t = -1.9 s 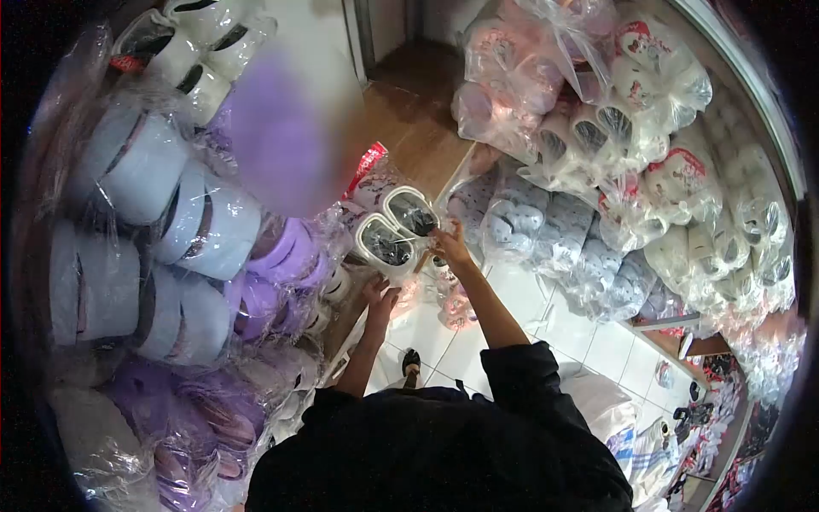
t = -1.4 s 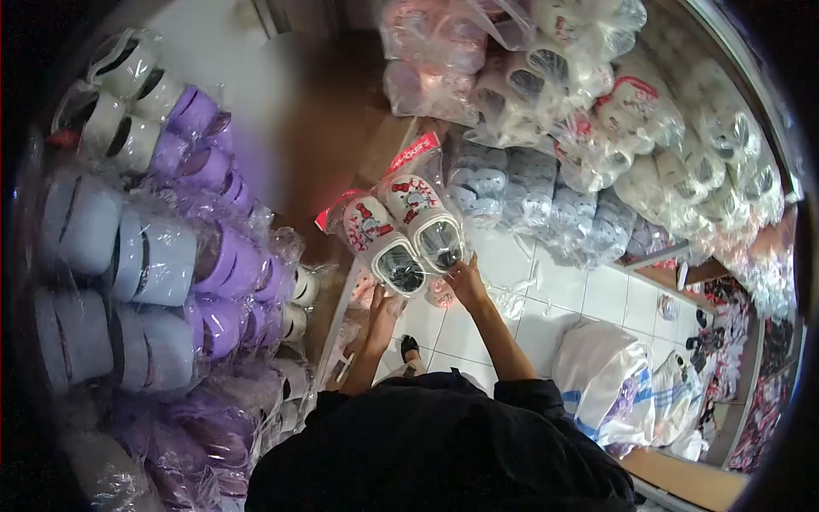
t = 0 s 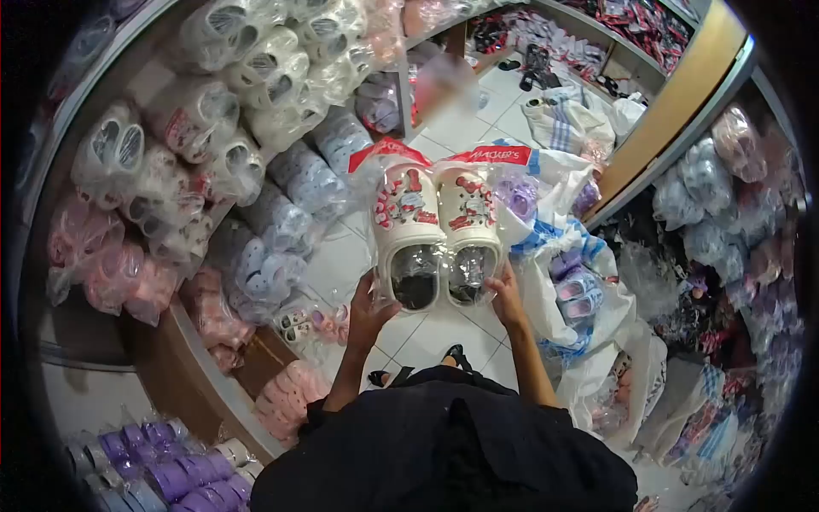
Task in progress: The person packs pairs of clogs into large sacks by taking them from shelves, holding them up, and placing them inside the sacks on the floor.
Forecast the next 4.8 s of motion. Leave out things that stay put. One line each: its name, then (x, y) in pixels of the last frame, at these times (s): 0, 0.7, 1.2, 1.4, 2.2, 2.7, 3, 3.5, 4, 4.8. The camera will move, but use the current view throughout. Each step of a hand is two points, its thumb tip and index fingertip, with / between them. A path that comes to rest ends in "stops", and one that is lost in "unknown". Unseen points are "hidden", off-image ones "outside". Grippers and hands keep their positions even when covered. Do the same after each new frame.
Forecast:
bagged white cartoon clogs with red header: (438, 233) (530, 222) (549, 221) (558, 233) (579, 302) (591, 289) (601, 276) (595, 268) (608, 254) (576, 282)
left hand: (400, 308)/(383, 270) (541, 350)/(575, 300) (555, 339)/(584, 290) (555, 337)/(574, 275) (558, 287)/(551, 284) (568, 276)/(562, 270) (568, 268)/(568, 253) (570, 284)/(561, 271) (588, 263)/(580, 247) (459, 297)/(431, 269)
right hand: (483, 282)/(493, 246) (497, 288)/(464, 284) (515, 298)/(482, 293) (531, 307)/(499, 302) (573, 335)/(568, 341) (585, 314)/(581, 321) (592, 303)/(593, 312) (577, 298)/(582, 302) (592, 279)/(606, 270) (463, 288)/(452, 252)

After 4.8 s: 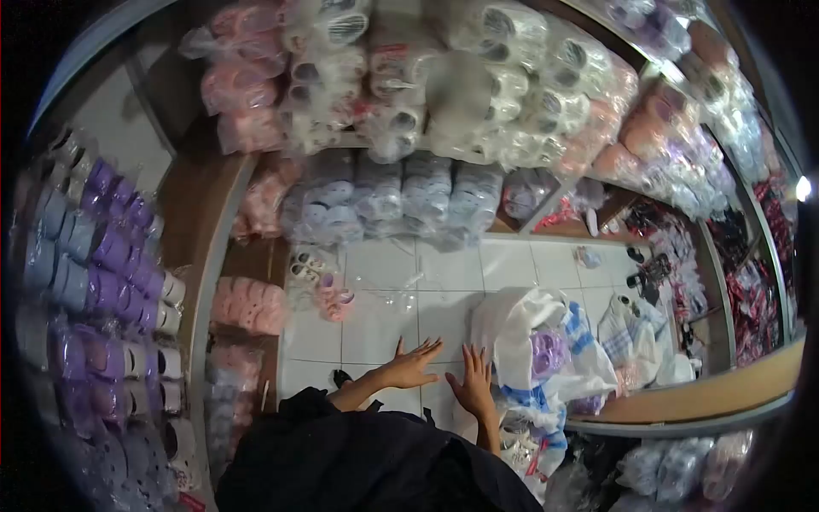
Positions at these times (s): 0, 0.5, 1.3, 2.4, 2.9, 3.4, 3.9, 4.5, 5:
bagged pink clogs with black header: hidden hidden hidden (47, 143) (128, 121) (188, 198) (216, 226) (306, 267) (301, 257)
left hand: (438, 380)/(440, 343) (294, 318)/(271, 283) unknown
right hand: (447, 377)/(466, 347) (290, 313)/(283, 276) unknown

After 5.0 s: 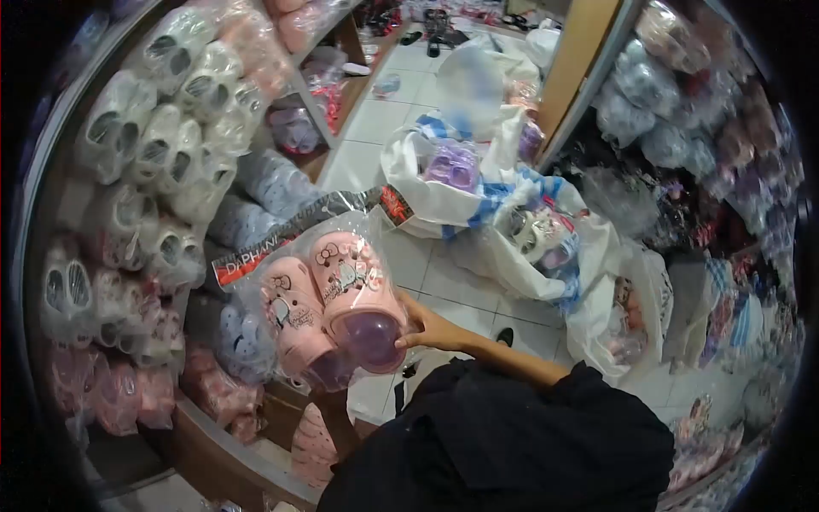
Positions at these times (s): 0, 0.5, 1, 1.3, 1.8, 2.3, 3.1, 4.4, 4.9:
bagged pink clogs with black header: (333, 307) (389, 280) (492, 310) (530, 321) (535, 351) (555, 353) (575, 350) (573, 358) (573, 358)
left hand: (313, 384)/(312, 350) (321, 338)/(345, 308) (473, 320)/(478, 315) (528, 303)/(534, 290) (549, 326)/(549, 314) (582, 329)/(576, 325) (596, 343)/(596, 326) (485, 475)/(508, 479) outside
right hand: (394, 347)/(390, 294) (416, 351)/(440, 305) (554, 359)/(551, 348) (565, 366)/(566, 355) (569, 384)/(572, 378) (593, 369)/(585, 368) (599, 365)/(603, 364) (484, 473)/(488, 498) outside

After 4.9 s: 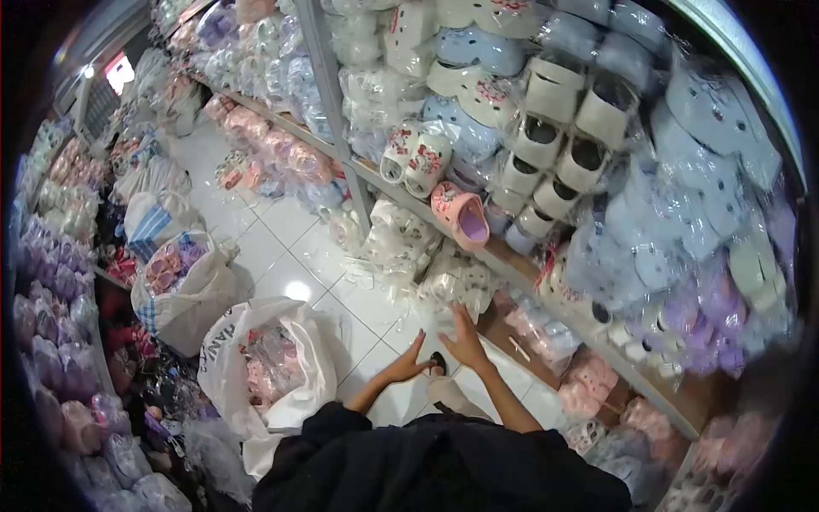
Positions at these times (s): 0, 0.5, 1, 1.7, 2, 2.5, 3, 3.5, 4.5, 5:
bagged white clogs with red print: (415, 159) (413, 156) (407, 156) (413, 161) (412, 166) (418, 161) (417, 160) (354, 191) (264, 246) (220, 198)
single pink cartoon clog: (459, 212) (459, 212) (459, 212) (450, 208) (453, 209) (461, 203) (464, 209) (445, 232) (276, 206) (238, 172)
left hand: (434, 363)/(423, 331) (415, 191)/(398, 191) (416, 186)/(398, 180) (419, 176)/(404, 177) (396, 173)/(412, 180) (403, 173)/(412, 174) (402, 175)/(410, 171) (328, 210)/(340, 196) (231, 252)/(242, 248) (193, 199)/(203, 197)
right hand: (440, 335)/(453, 306) (425, 148)/(434, 118) (422, 148)/(419, 131) (444, 209)/(451, 181) (453, 217)/(466, 183) (453, 212)/(468, 187) (456, 217)/(472, 191) (439, 226)/(450, 200) (259, 180)/(256, 186) (229, 152)/(228, 163)

